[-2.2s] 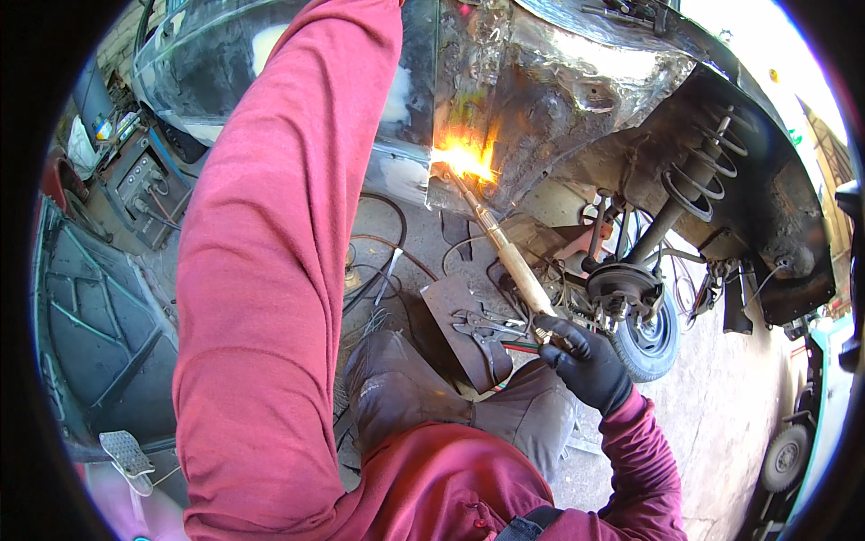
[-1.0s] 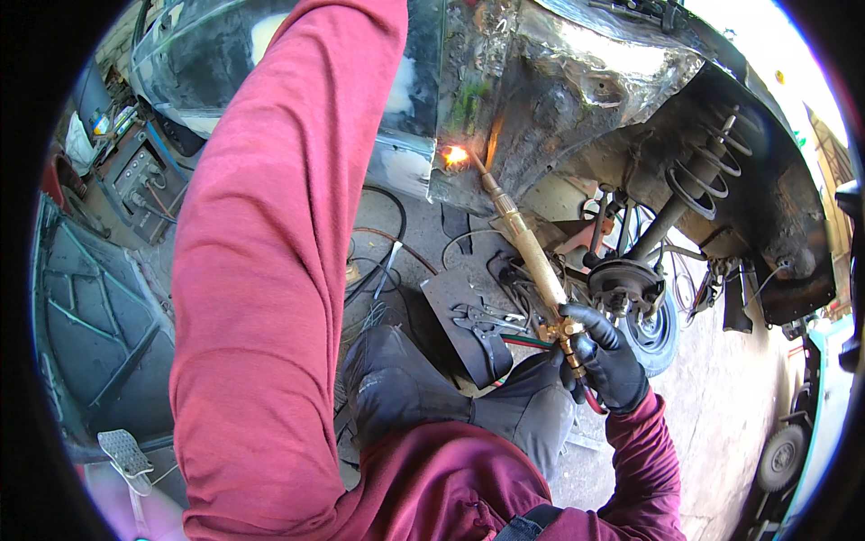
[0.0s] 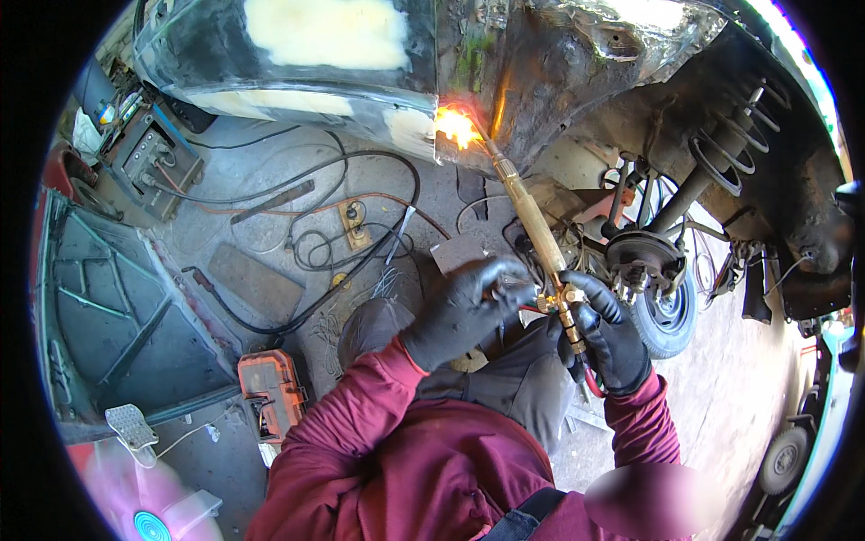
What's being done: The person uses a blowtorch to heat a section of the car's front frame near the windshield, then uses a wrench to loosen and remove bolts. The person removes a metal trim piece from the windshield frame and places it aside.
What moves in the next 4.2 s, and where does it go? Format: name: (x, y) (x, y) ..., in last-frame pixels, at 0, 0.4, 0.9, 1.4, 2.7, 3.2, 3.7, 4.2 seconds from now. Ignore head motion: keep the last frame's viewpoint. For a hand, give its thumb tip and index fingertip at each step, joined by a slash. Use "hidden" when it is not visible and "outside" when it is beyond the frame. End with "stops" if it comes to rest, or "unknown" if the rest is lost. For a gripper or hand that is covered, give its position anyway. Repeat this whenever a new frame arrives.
brass gas blowtorch: (539, 237) (537, 239) (536, 238) (536, 238) (532, 247) (512, 243) (499, 250) (498, 251)
small orange lighter: hidden (516, 317) (516, 320) (514, 322) (508, 326) (478, 302) (472, 289) hidden
left hand: (527, 294)/(525, 274) (546, 324)/(543, 299) (543, 321)/(543, 296) (541, 324)/(540, 304) (536, 329)/(533, 307) (508, 300)/(512, 284) (501, 284)/(504, 280) (501, 285)/(506, 282)
right hand: (585, 305)/(563, 279) (583, 312)/(562, 285) (583, 311)/(563, 283) (579, 310)/(559, 285) (570, 315)/(550, 296) (534, 337)/(530, 309) (517, 343)/(513, 308) (518, 346)/(514, 312)

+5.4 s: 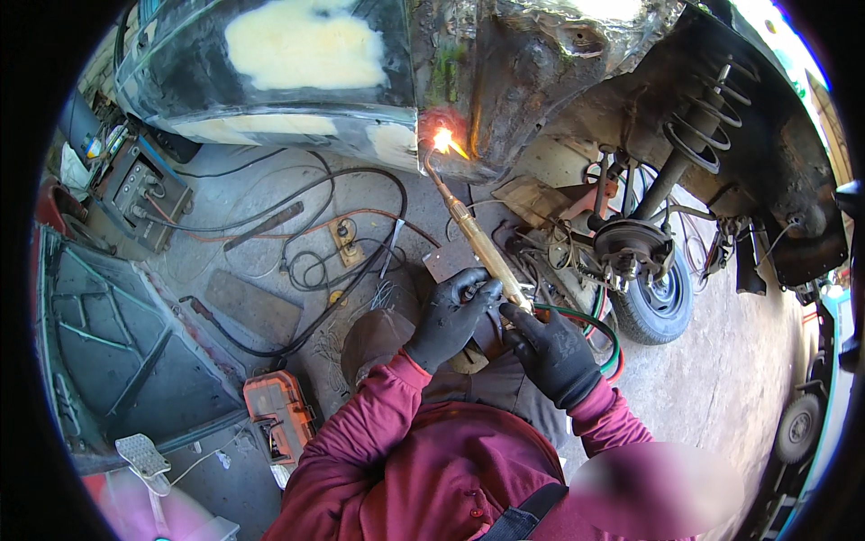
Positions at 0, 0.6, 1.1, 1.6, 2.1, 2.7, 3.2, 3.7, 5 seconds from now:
right hand: (518, 341)/(511, 310) (511, 334)/(503, 303) (518, 339)/(512, 308) (515, 336)/(508, 302) (521, 340)/(512, 307) (538, 326)/(519, 299) (531, 324)/(516, 295) (538, 327)/(520, 298) (536, 330)/(520, 302)

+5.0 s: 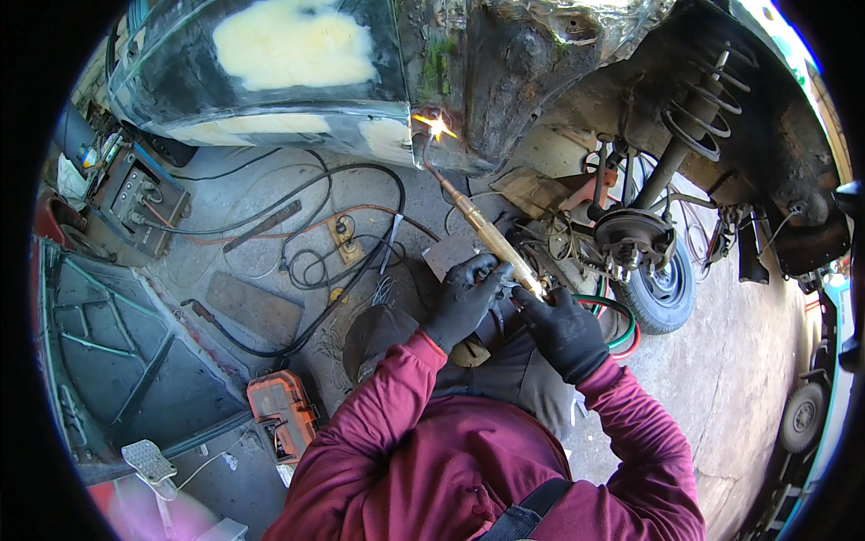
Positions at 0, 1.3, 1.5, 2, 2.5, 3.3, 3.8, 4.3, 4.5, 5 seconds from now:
brass gas blowtorch: (493, 241) (523, 232) (524, 233) (519, 228) (520, 229) (517, 230) (518, 234) (485, 250) (479, 250) (475, 251)
left hand: (507, 266)/(510, 273) outside stops
right hand: (537, 323)/(520, 295) (573, 296)/(549, 268) (574, 300)/(551, 272) (567, 295)/(546, 266) (567, 298)/(547, 269) (559, 298)/(543, 267) (555, 310)/(543, 276) (527, 335)/(506, 302) (512, 334)/(493, 297) (507, 335)/(489, 301)

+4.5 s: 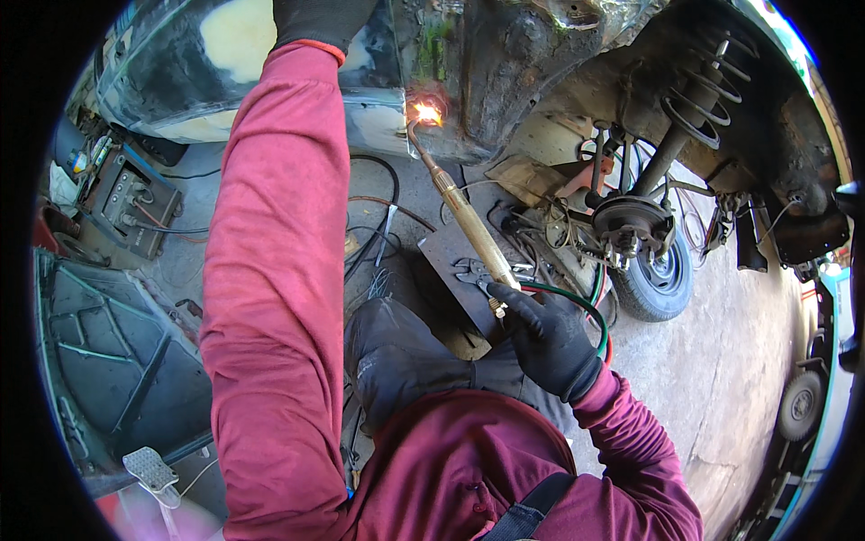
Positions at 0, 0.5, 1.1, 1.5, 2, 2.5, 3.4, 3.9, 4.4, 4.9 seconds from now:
brass gas blowtorch: (478, 239) (475, 240) (478, 251) (480, 247) (481, 243) (480, 238) (514, 223) (511, 221) (511, 221) (521, 219)
right hand: (515, 324)/(495, 287) (509, 325)/(491, 291) (506, 331)/(491, 299) (522, 324)/(500, 295) (525, 319)/(502, 292) (524, 319)/(502, 288) (549, 308)/(538, 268) (552, 305)/(537, 265) (549, 305)/(536, 264) (556, 305)/(546, 263)

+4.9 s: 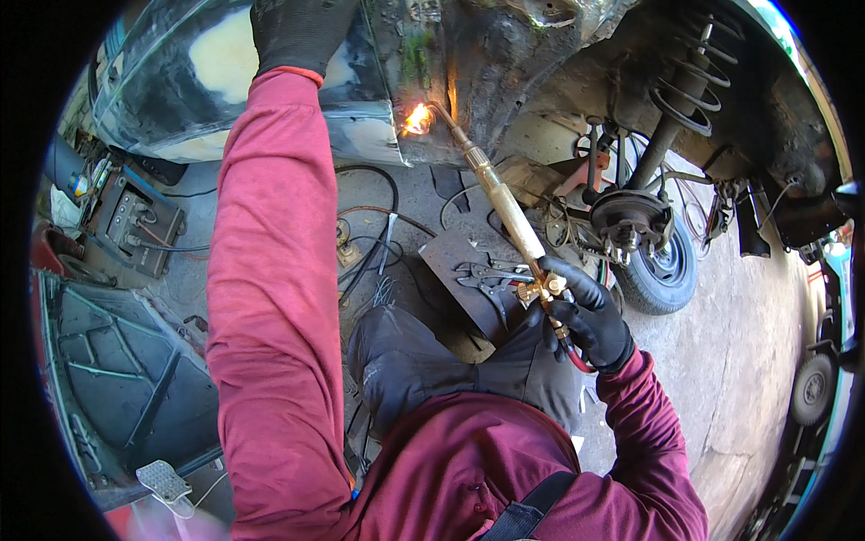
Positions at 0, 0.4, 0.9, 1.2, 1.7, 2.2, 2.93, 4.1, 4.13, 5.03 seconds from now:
brass gas blowtorch: (514, 220) (513, 221) (511, 218) (511, 218) (517, 216) (494, 223) (493, 221) (490, 228) stops
right hand: (553, 304)/(541, 262) (555, 301)/(538, 262) (554, 299)/(539, 257) (555, 301)/(539, 259) (564, 309)/(549, 259) (571, 320)/(530, 279) (561, 311)/(523, 274) (558, 325)/(520, 285) (559, 326)/(520, 285) (550, 321)/(517, 281)

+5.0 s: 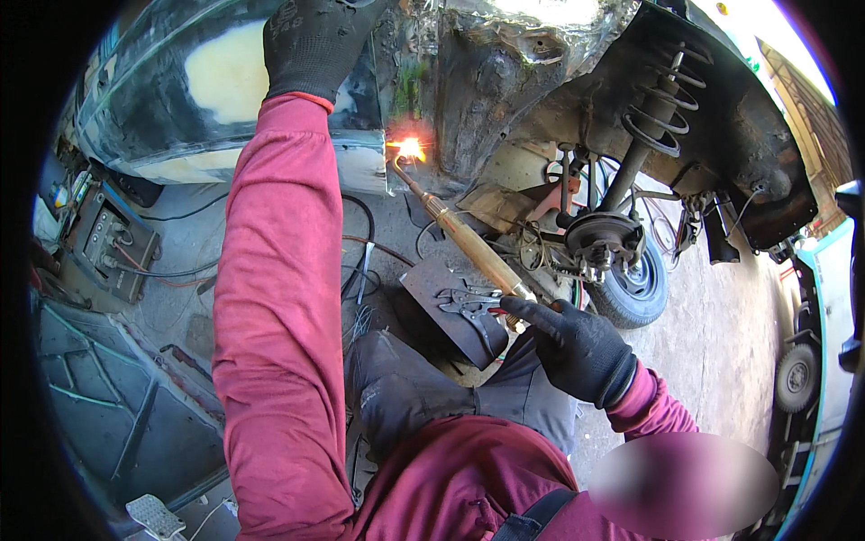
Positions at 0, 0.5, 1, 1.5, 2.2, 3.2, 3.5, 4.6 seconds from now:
brass gas blowtorch: (476, 252) (475, 248) (475, 247) (494, 247) (502, 239) (498, 240) (491, 235) (648, 271)
right hand: (540, 339)/(509, 303) (542, 338)/(508, 300) (542, 339)/(507, 299) (551, 343)/(530, 300) (550, 320)/(530, 276) (538, 327)/(522, 280) (535, 329)/(516, 280) (639, 345)/(639, 332)

